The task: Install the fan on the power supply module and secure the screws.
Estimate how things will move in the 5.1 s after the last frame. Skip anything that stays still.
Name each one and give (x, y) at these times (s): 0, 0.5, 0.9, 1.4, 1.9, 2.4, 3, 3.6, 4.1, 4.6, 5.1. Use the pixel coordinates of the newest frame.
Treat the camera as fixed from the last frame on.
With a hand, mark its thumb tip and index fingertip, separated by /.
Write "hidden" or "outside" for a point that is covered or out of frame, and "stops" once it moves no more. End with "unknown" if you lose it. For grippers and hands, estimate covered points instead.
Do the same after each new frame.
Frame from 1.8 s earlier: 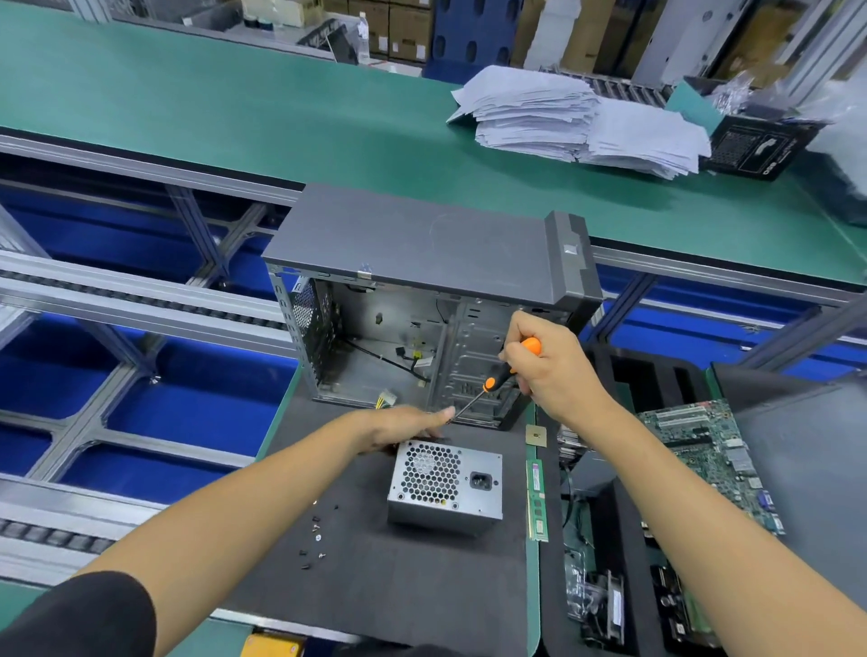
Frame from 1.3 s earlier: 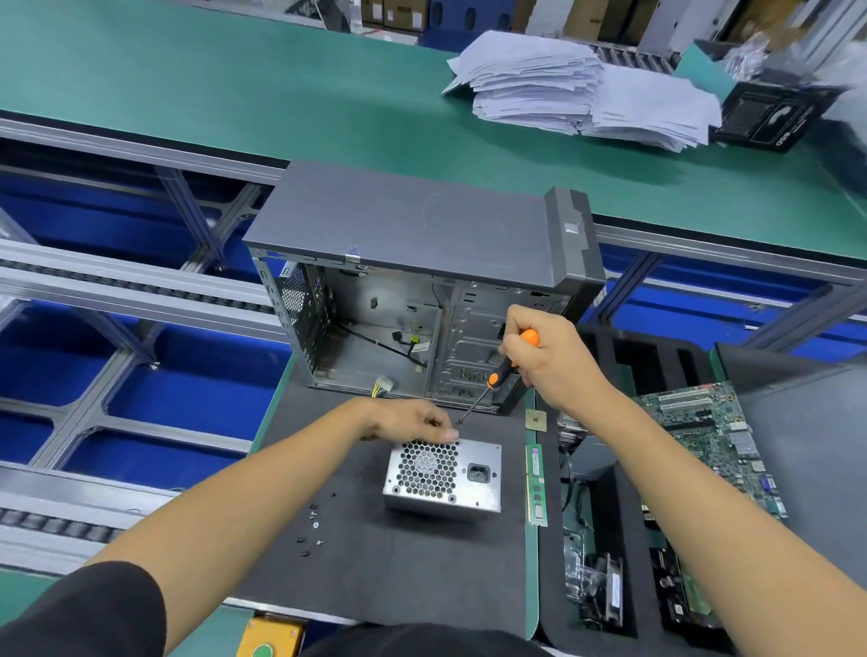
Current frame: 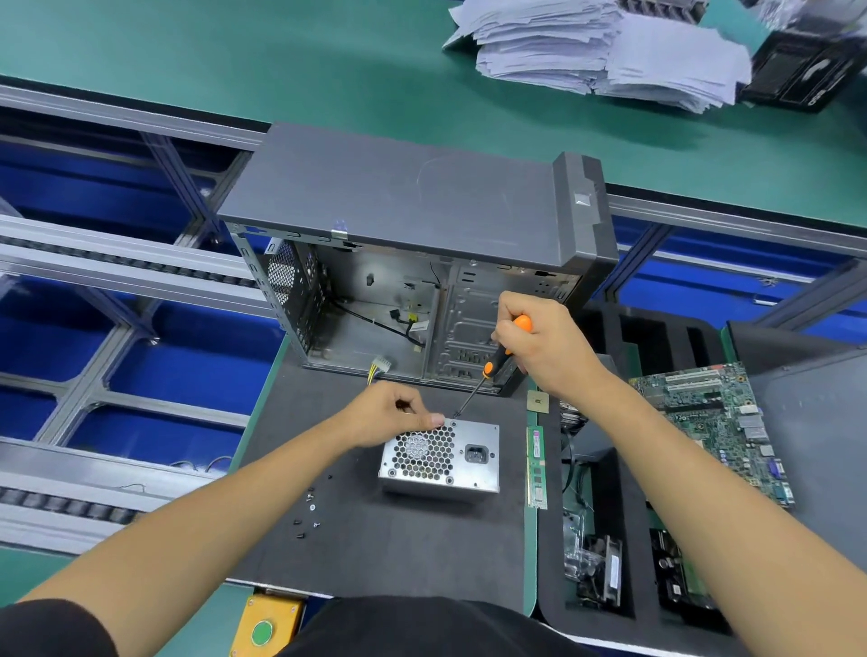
orange and black screwdriver: (496, 360) (491, 367) (491, 367) (491, 366) (491, 367) (491, 366) (491, 367) (487, 360) (456, 381) stops
small screw: (457, 416) (457, 423) (456, 422) (458, 420) (460, 420) (460, 421) (459, 421) (446, 402) (394, 391) stops
left hand: (442, 419)/(423, 425) (440, 422)/(441, 424) (449, 416)/(438, 424) (438, 425)/(437, 419) (429, 393)/(431, 410) (436, 444)/(438, 422) (432, 418)/(394, 426) (405, 414)/(403, 441) (391, 442)/(394, 439) (387, 456)/(396, 430) (405, 435)/(423, 423)
right hand: (496, 325)/(514, 339) (493, 334)/(509, 344) (492, 333)/(510, 344) (489, 332)/(507, 343) (490, 334)/(508, 344) (490, 332)/(507, 343) (492, 332)/(509, 343) (495, 330)/(505, 343) (479, 364)/(483, 384) stops

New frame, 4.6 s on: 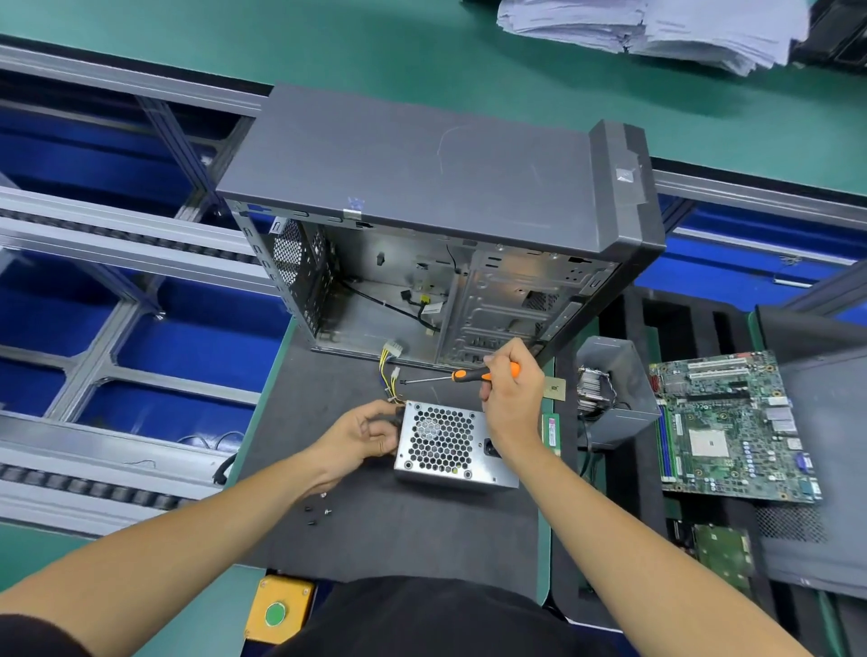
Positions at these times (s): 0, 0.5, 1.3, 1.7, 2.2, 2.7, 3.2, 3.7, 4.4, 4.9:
orange and black screwdriver: (470, 374) (470, 372) (475, 369) (475, 369) (516, 361) (524, 369) (519, 369) (493, 374) (490, 376) (487, 378)
small screw: (404, 382) (406, 377) (409, 370) (408, 371) (453, 376) (475, 415) (476, 415) (475, 416) (473, 425) (471, 425)
left hand: (399, 445)/(408, 418) (419, 426)/(437, 412) (440, 395)/(453, 409) (439, 395)/(451, 412) (438, 398)/(450, 414) (438, 395)/(455, 410) (439, 394)/(454, 407) (438, 394)/(451, 407) (438, 394)/(439, 405) (437, 392)/(443, 392)
right hand: (494, 357)/(494, 376) (500, 357)/(498, 374) (502, 356)/(499, 373) (499, 355)/(499, 372) (543, 339)/(541, 355) (537, 334)/(546, 349) (530, 334)/(538, 349) (487, 351)/(502, 342) (490, 355)/(471, 343) (491, 358)/(485, 351)

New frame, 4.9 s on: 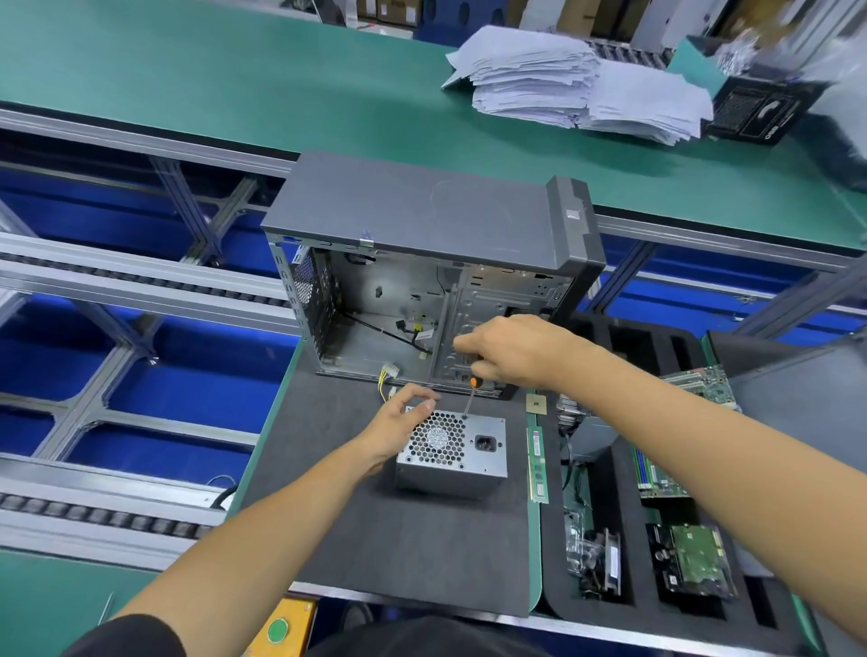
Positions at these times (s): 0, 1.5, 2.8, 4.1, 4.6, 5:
right hand: (478, 360)/(473, 353) (471, 362)/(471, 353) (492, 368)/(474, 368) (482, 378)/(470, 363) (480, 359)/(472, 332) (471, 347)/(482, 348)

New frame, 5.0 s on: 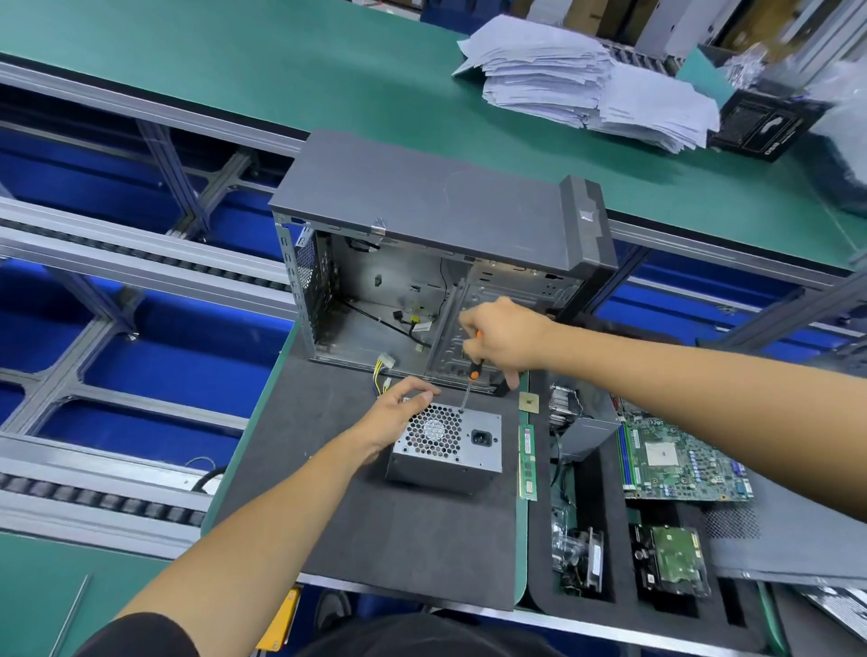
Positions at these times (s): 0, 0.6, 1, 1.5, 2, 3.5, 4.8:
orange and black screwdriver: (475, 367) (465, 381) (458, 372) (441, 382) (457, 382) (483, 433) (479, 437)
small screw: hidden hidden hidden (307, 502) (338, 451) (464, 462) (463, 462)
left hand: (431, 394)/(439, 395) (433, 394)/(441, 394) (366, 429)/(353, 426) (295, 507)/(304, 500) (349, 462)/(346, 464) (472, 469)/(462, 461) (466, 473)/(462, 462)
right hand: (475, 342)/(487, 344) (464, 354)/(468, 352) (471, 353)/(469, 348) (454, 372)/(457, 363) (471, 371)/(473, 362) (492, 422)/(491, 409) (473, 435)/(471, 426)

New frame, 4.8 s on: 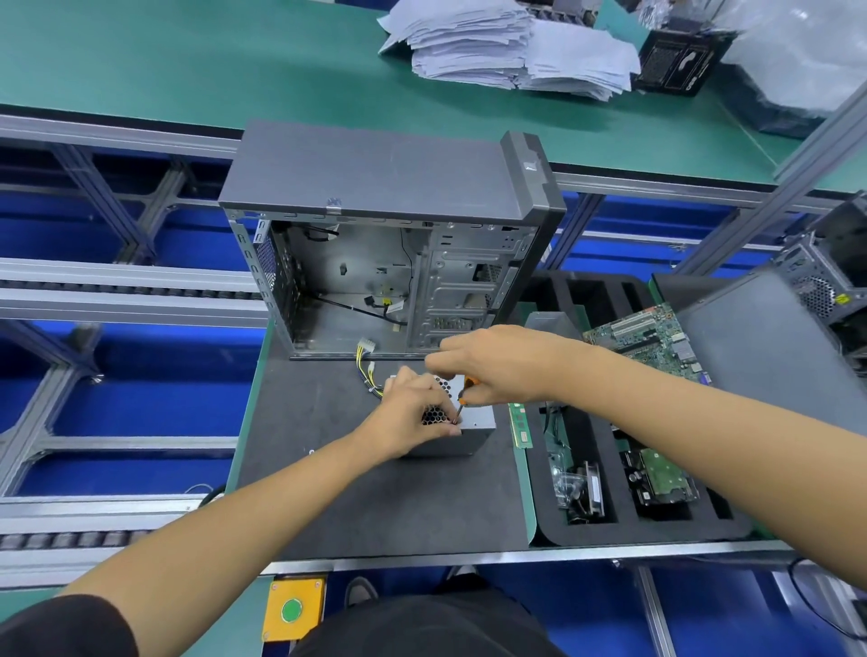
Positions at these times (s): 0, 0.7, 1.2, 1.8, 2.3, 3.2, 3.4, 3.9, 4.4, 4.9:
left hand: (462, 430)/(456, 421) (464, 426)/(454, 422) (467, 423)/(457, 419) (469, 425)/(454, 415) (465, 421)/(466, 419) (463, 417)/(471, 410) (459, 418)/(468, 412) (454, 417)/(464, 407) (384, 391)/(381, 382) (312, 449)/(313, 441)
right hand: (461, 388)/(458, 380) (465, 384)/(450, 375) (474, 374)/(446, 379) (458, 380)/(452, 371) (465, 377)/(460, 373) (469, 372)/(462, 364) (462, 375)/(472, 353) (470, 367)/(463, 342) (474, 371)/(468, 347) (462, 386)/(468, 366)

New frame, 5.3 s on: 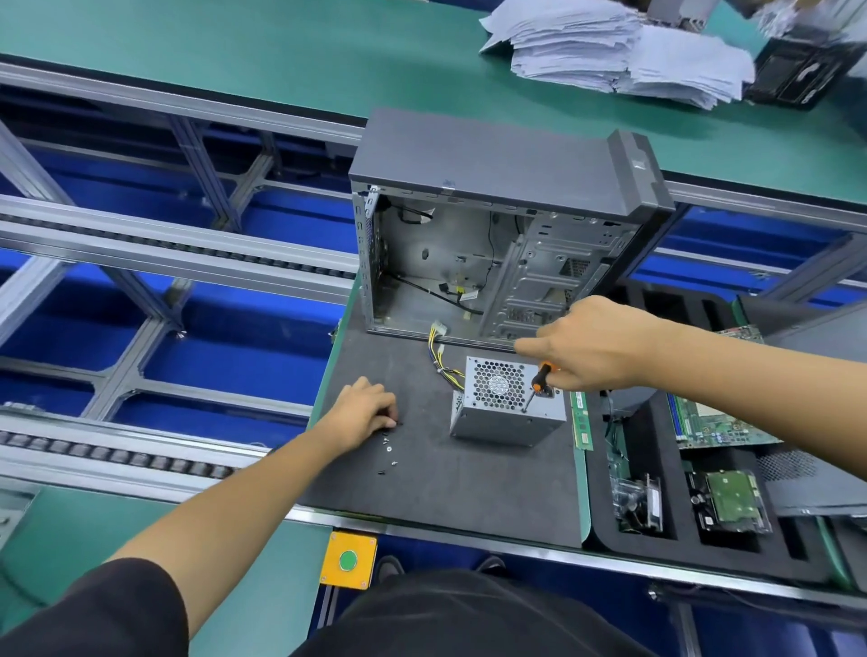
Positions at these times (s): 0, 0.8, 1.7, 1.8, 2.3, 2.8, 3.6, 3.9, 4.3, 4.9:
orange and black screwdriver: (540, 381) (546, 367) (530, 330) (524, 323) (521, 309) (493, 314) stops
small screw: hidden (383, 437) (467, 380) (477, 371) (484, 360) (479, 360) (479, 359) (478, 358) (486, 346) (487, 348)
left hand: (395, 416)/(392, 412) (381, 432)/(383, 427) (462, 382)/(461, 379) (474, 373)/(473, 369) (478, 353)/(480, 353) (476, 359)/(476, 358) (477, 361)/(475, 358) (475, 364)/(473, 356) (482, 383)/(472, 364) (484, 382)/(473, 362)
right hand: (546, 365)/(548, 348) (557, 359)/(557, 349) (544, 322)/(544, 311) (540, 314)/(542, 302) (533, 299)/(537, 291) (492, 301)/(498, 292) (482, 300)/(482, 290) (489, 307)/(478, 298) (489, 306)/(480, 298) (494, 305)/(475, 304)

